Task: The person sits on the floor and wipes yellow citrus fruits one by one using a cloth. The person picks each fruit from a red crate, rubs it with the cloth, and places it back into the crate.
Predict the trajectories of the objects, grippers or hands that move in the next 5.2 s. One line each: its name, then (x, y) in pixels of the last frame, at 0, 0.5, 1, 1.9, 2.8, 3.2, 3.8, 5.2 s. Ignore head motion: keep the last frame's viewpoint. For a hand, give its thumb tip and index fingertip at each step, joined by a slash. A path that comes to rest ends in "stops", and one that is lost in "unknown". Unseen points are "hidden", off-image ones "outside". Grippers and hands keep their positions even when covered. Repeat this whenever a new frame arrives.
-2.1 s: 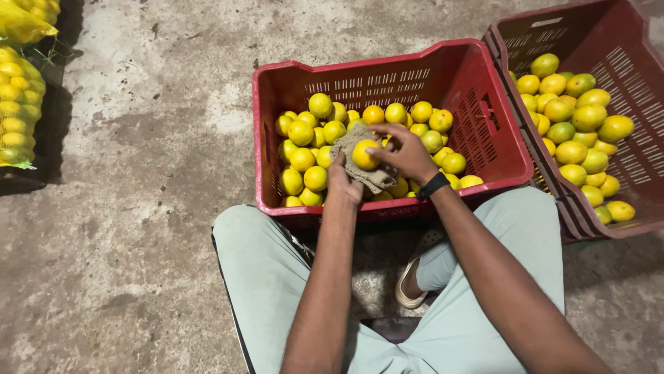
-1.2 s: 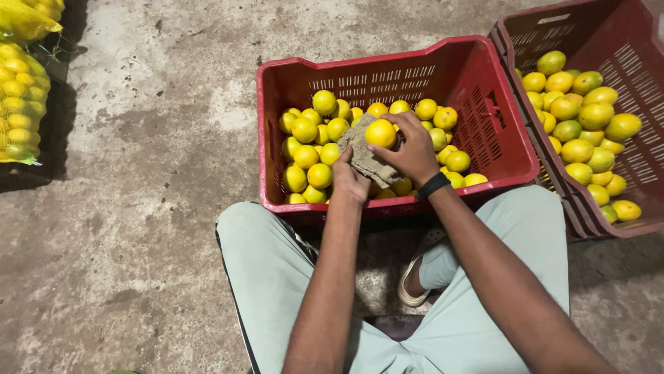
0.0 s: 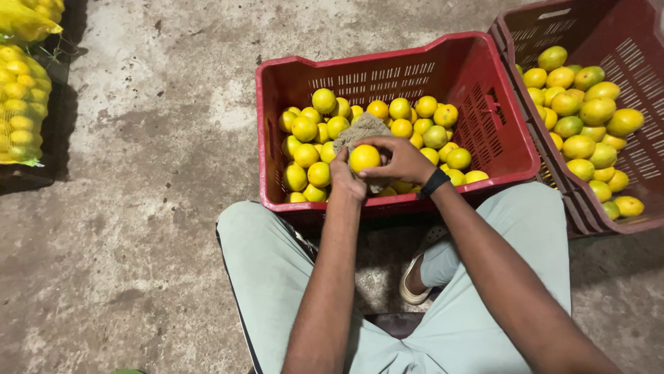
grey-beige cloth: (364, 138) (360, 145) (362, 158) (366, 142) (359, 143) (359, 142) (364, 155) (362, 142)
yellow citrus fruit: (364, 160) (368, 149) (374, 145) (366, 163) (362, 157) (362, 153) (379, 138) (366, 158)
right hand: (364, 174)/(356, 145) (362, 167)/(366, 131) (368, 157)/(372, 128) (365, 171)/(361, 143) (363, 170)/(360, 137) (364, 169)/(364, 134) (369, 159)/(377, 123) (366, 172)/(362, 143)

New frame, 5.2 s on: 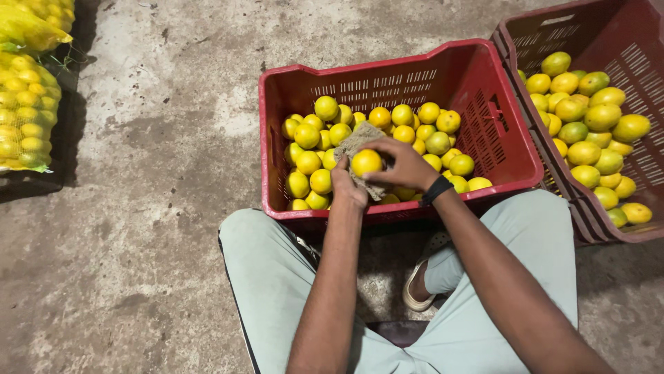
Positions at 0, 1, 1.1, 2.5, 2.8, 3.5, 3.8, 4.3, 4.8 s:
grey-beige cloth: (363, 148) (361, 155) (360, 161) (359, 146) (359, 143) (357, 153) (357, 153) (360, 156) (360, 148)
yellow citrus fruit: (366, 164) (370, 163) (376, 149) (364, 163) (363, 165) (374, 143) (370, 146) (377, 140) (364, 156)
right hand: (367, 178)/(362, 149) (364, 176)/(365, 148) (368, 162)/(379, 134) (367, 171)/(369, 149) (362, 178)/(361, 146) (367, 165)/(366, 133) (365, 164)/(369, 133) (368, 160)/(371, 126) (368, 168)/(366, 138)

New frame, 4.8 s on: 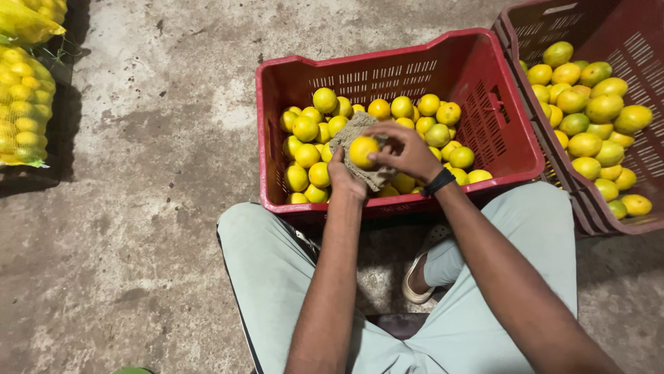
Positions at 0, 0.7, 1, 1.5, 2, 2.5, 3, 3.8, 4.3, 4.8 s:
grey-beige cloth: (360, 143) (359, 150) (362, 138) (360, 143) (357, 151) (363, 154) (359, 160) (360, 156) (359, 150) (360, 146)
yellow citrus fruit: (364, 152) (374, 140) (362, 158) (366, 153) (368, 145) (381, 142) (369, 147) (373, 141) (365, 155) (367, 158)
right hand: (368, 163)/(366, 133) (366, 159)/(368, 123) (364, 173)/(358, 140) (363, 170)/(361, 133) (365, 163)/(366, 124) (371, 158)/(378, 124) (372, 161)/(373, 130) (365, 157)/(372, 127) (366, 168)/(366, 140) (363, 173)/(362, 141)

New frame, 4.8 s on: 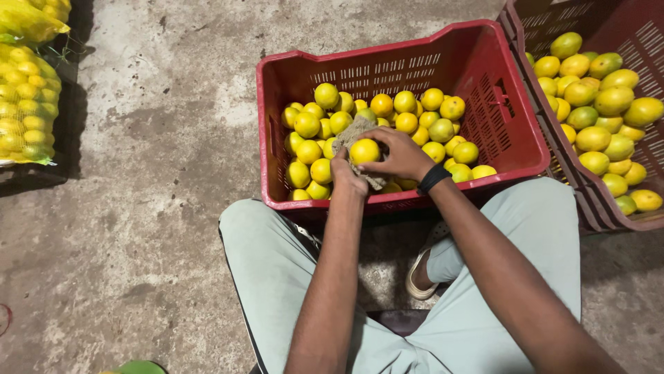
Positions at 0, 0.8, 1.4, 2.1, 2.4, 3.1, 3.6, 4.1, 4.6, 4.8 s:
grey-beige cloth: (360, 141) (367, 155) (369, 155) (364, 147) (370, 135) (359, 148) (358, 143) (360, 139) (362, 142) (366, 132)
yellow citrus fruit: (405, 102) (405, 102) (399, 105) (363, 148) (360, 161) (364, 138) (364, 142) (366, 142) (368, 137) (348, 153)
right hand: (362, 168)/(361, 137) (404, 113)/(415, 96) (395, 121)/(403, 98) (370, 160)/(366, 134) (373, 165)/(365, 140) (368, 158)/(373, 121) (369, 153)/(371, 124) (362, 160)/(371, 125) (365, 151)/(375, 121) (358, 165)/(359, 135)

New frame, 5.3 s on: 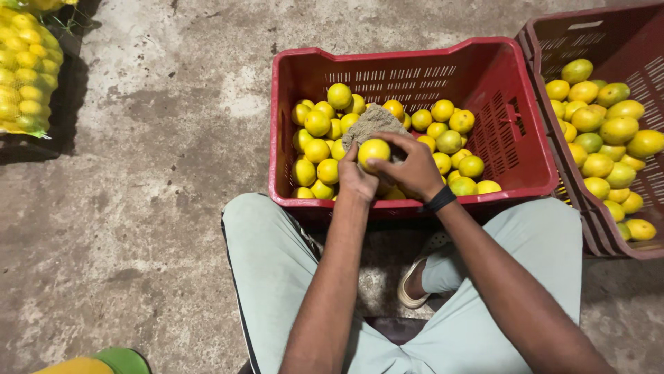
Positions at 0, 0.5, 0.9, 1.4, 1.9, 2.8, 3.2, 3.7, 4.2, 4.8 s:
grey-beige cloth: (375, 132) (373, 134) (375, 131) (371, 134) (377, 131) (367, 139) (363, 142) (370, 130) (372, 127) (372, 133)

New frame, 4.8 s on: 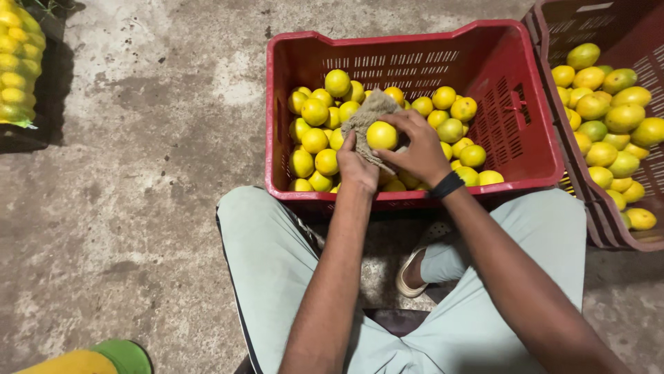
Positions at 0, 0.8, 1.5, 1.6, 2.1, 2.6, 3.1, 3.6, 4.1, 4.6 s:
grey-beige cloth: (371, 123) (365, 123) (364, 133) (362, 133) (364, 120) (364, 123) (359, 131) (362, 133) (360, 133) (366, 121)
yellow citrus fruit: (382, 136) (371, 148) (386, 138) (385, 141) (376, 136) (375, 144) (380, 128) (385, 130) (378, 132) (368, 144)
left hand: (352, 130)/(367, 118) (343, 137)/(360, 130) (343, 136)/(359, 122) (344, 135)/(357, 122) (344, 133)/(360, 119) (343, 136)/(360, 125) (342, 133)/(356, 120) (340, 135)/(356, 120) (342, 135)/(359, 120) (342, 136)/(359, 128)
right hand: (375, 151)/(381, 117) (370, 160)/(371, 133) (383, 135)/(390, 115) (376, 156)/(377, 125) (370, 155)/(378, 118) (368, 156)/(372, 125) (373, 149)/(378, 109) (370, 142)/(387, 109) (371, 148)/(384, 106) (367, 161)/(366, 124)

